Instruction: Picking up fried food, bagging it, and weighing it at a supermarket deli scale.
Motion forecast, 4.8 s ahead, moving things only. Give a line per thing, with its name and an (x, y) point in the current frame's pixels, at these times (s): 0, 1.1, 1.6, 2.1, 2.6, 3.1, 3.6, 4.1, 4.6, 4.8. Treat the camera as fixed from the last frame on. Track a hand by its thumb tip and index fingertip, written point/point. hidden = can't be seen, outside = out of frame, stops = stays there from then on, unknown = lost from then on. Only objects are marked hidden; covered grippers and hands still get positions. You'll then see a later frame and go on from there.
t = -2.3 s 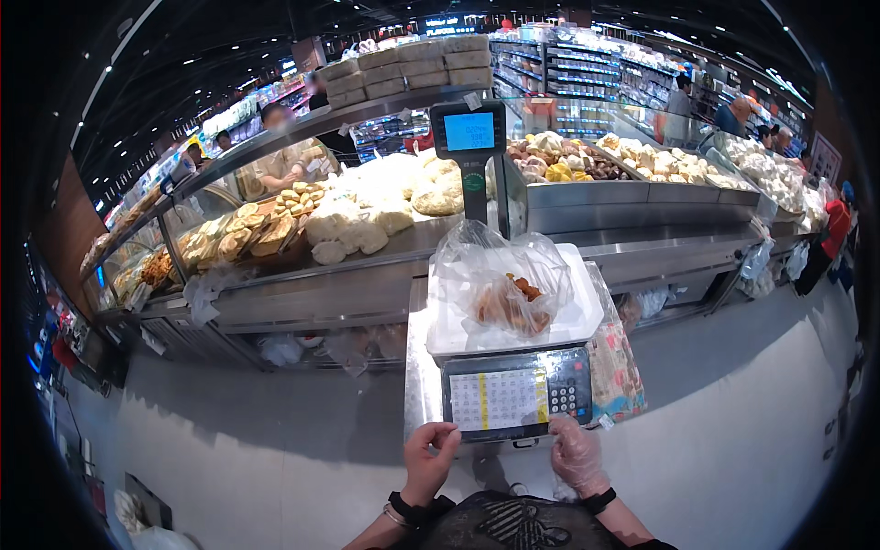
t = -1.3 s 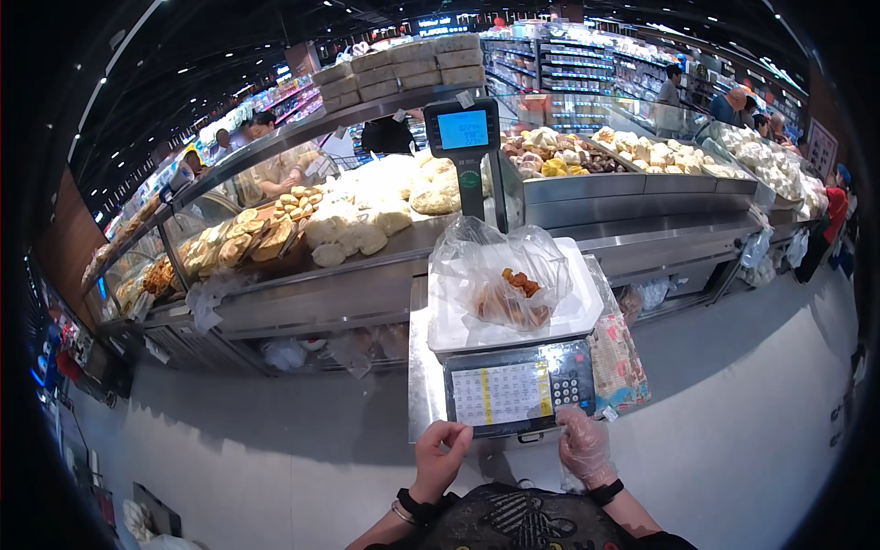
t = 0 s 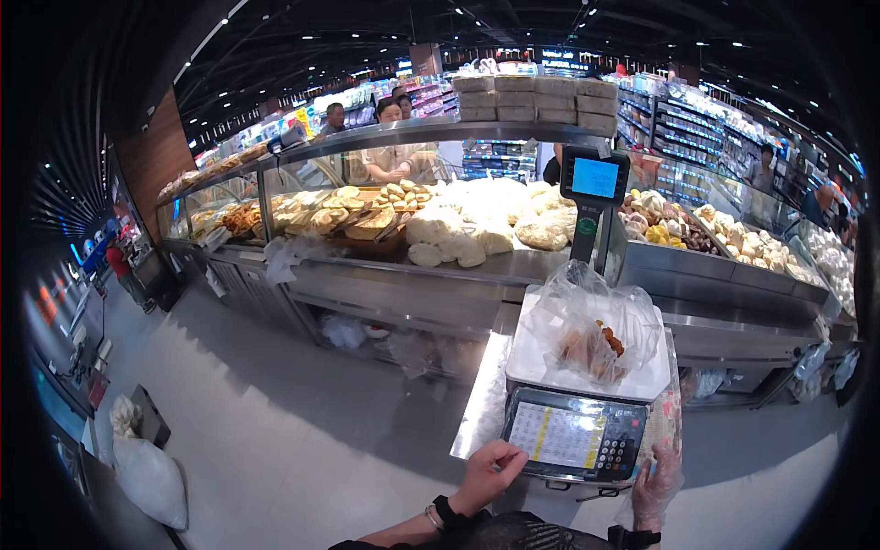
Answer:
left hand: (524, 457)/(521, 457) (516, 449)/(514, 450) (508, 454)/(505, 454) (522, 458)/(518, 461) (603, 375)/(594, 311) (664, 362)/(667, 353) (653, 426)/(652, 426) (641, 408)/(637, 406) (633, 410)/(629, 408) (626, 411)/(624, 408)
right hand: (652, 464)/(658, 448) (662, 445)/(675, 435) (658, 450)/(670, 440) (664, 458)/(672, 453) (681, 459)/(680, 458) (680, 475)/(679, 482) (667, 499)/(665, 509) (705, 484)/(706, 492) (700, 482)/(701, 488) (700, 478)/(698, 486)

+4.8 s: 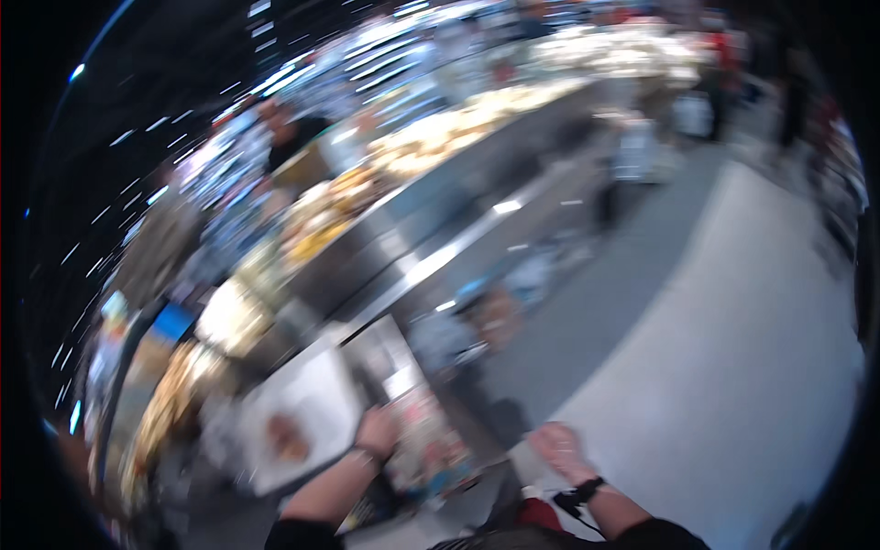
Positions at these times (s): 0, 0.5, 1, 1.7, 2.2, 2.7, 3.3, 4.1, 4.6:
clear plastic bag of fried food: (279, 434) (279, 434) (279, 434) (279, 434) (279, 434) (279, 434) (279, 434) (283, 426) (291, 420)
left hand: (394, 429)/(394, 425) (464, 443)/(460, 439) (298, 539)/(288, 530) (259, 530)/(256, 523) (259, 524)/(258, 518) (268, 523)/(263, 515) (262, 499)/(260, 495) (273, 470)/(268, 466) (283, 442)/(280, 440)
right hand: (533, 437)/(542, 441) (501, 380)/(506, 366) (168, 304)/(148, 265) (155, 281)/(154, 262) (159, 281)/(156, 255) (168, 269)/(159, 243) (197, 386)/(179, 350) (286, 467)/(282, 467) (280, 457)/(275, 456)

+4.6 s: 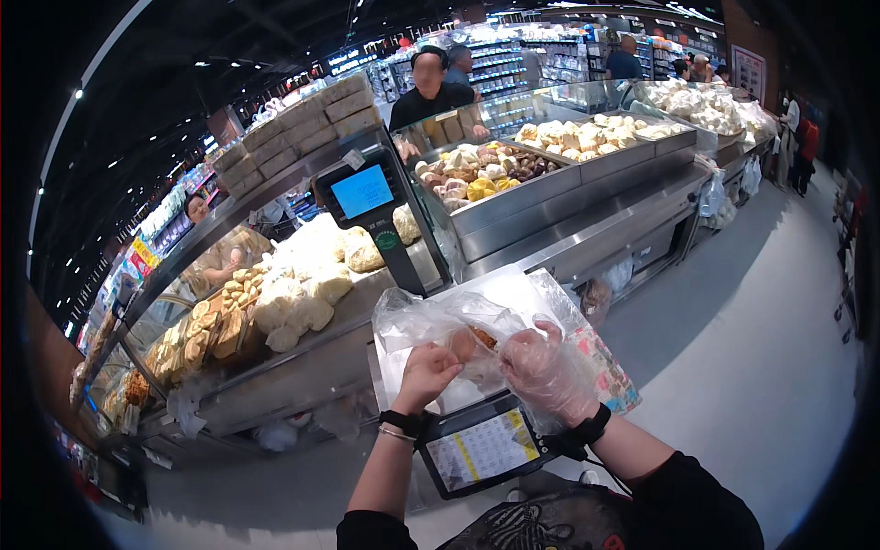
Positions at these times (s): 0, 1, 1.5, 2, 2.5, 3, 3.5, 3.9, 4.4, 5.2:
left hand: (459, 368)/(454, 365) (458, 359)/(442, 339) (419, 343)/(417, 333) (380, 332)/(388, 331) (410, 344)/(413, 336) (344, 321)/(340, 318) (288, 195)/(273, 176) (313, 199)/(296, 184) (373, 343)/(363, 339) (558, 526)/(560, 527)
right hand: (508, 365)/(510, 361) (504, 360)/(502, 356) (506, 336)/(509, 334) (504, 330)/(531, 284) (525, 294)/(531, 297) (529, 319)/(529, 311) (520, 328)/(527, 320) (525, 332)/(532, 314) (513, 357)/(528, 277) (538, 379)/(530, 347)

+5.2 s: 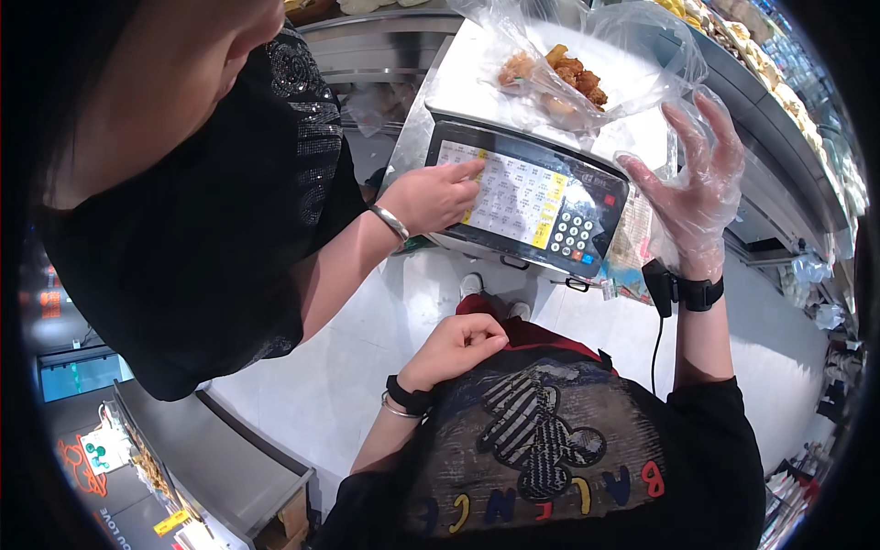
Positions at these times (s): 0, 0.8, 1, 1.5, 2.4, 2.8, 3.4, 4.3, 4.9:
clear plastic bag of fried food: (561, 78) (561, 78) (561, 78) (561, 78) (561, 78) (561, 78) (561, 78) (738, 258) (617, 397)
left hand: (502, 342)/(503, 345) (502, 354)/(505, 355) (504, 352)/(507, 352) (505, 346)/(509, 346) (519, 337)/(521, 335) (519, 337)/(524, 336) (528, 273)/(527, 260) (780, 106)/(776, 72) (650, 404)/(663, 402)
right hand: (635, 157)/(668, 109) (634, 154)/(656, 105) (646, 163)/(673, 121) (658, 176)/(695, 143) (672, 186)/(707, 160) (674, 190)/(711, 165) (664, 148)/(710, 119) (859, 237)/(857, 226) (661, 423)/(672, 378)

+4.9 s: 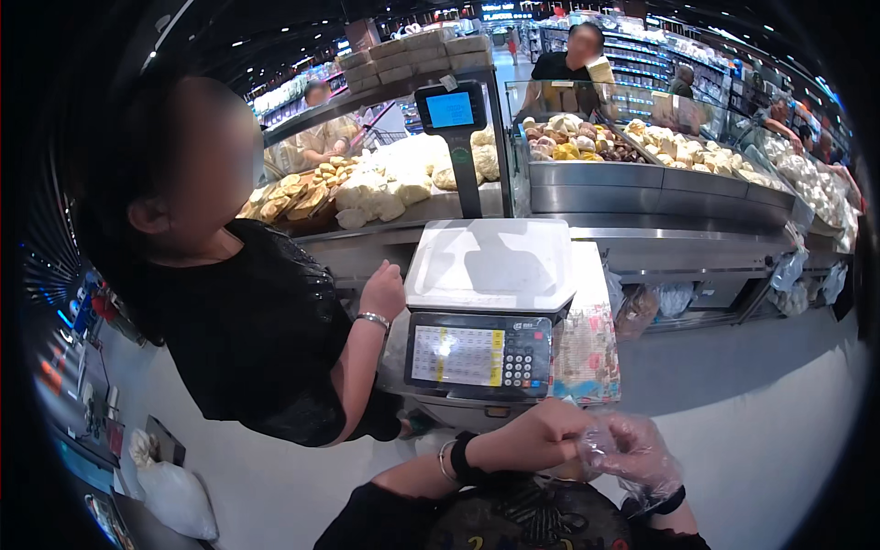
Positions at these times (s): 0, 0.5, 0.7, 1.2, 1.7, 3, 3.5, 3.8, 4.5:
clear plastic bag of fried food: (575, 465) (493, 489) (479, 496) (484, 486) (499, 473) (497, 443) (490, 492) stops
left hand: (580, 445)/(595, 441) (478, 468)/(488, 460) (464, 480)/(485, 461) (475, 461)/(493, 423) (498, 481)/(478, 473) (420, 436)/(416, 440) (490, 483)/(494, 466) (494, 485)/(499, 467) (495, 478)/(492, 474)
right hand: (595, 454)/(595, 422) (509, 465)/(500, 475) (487, 452)/(476, 455) (482, 485)/(481, 485) (490, 463)/(484, 473) (555, 443)/(560, 442) (494, 492)/(491, 485) (498, 483)/(502, 462) (495, 487)/(487, 480)

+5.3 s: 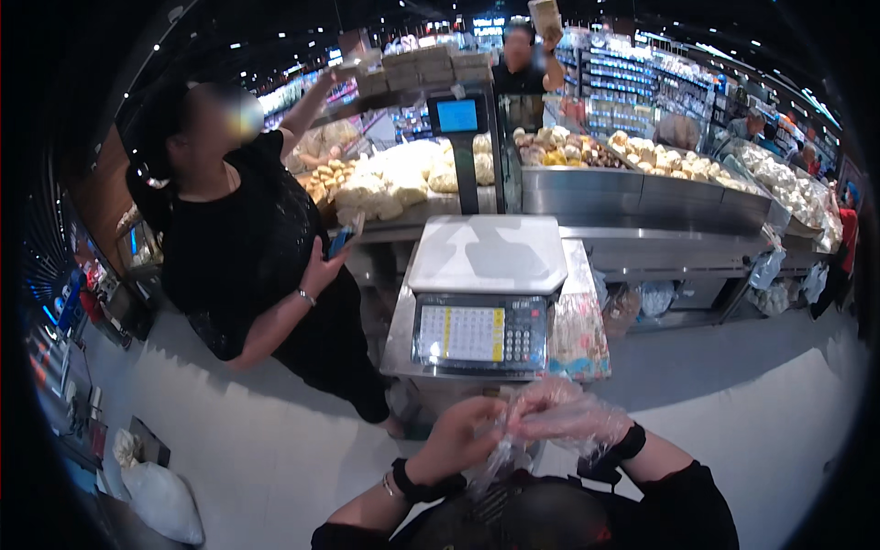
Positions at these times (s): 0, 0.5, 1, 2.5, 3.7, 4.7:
clear plastic bag of fried food: (500, 461) (518, 448) (524, 469) (537, 451) (570, 449) (555, 450)
left hand: (502, 433)/(502, 410) (504, 419)/(508, 411) (503, 446)/(505, 441) (451, 493)/(456, 497) outside outside
right hand: (519, 428)/(518, 428) (527, 420)/(529, 409) (530, 447)/(529, 436) (544, 446)/(543, 439) (589, 437)/(592, 437) (569, 446)/(573, 442)

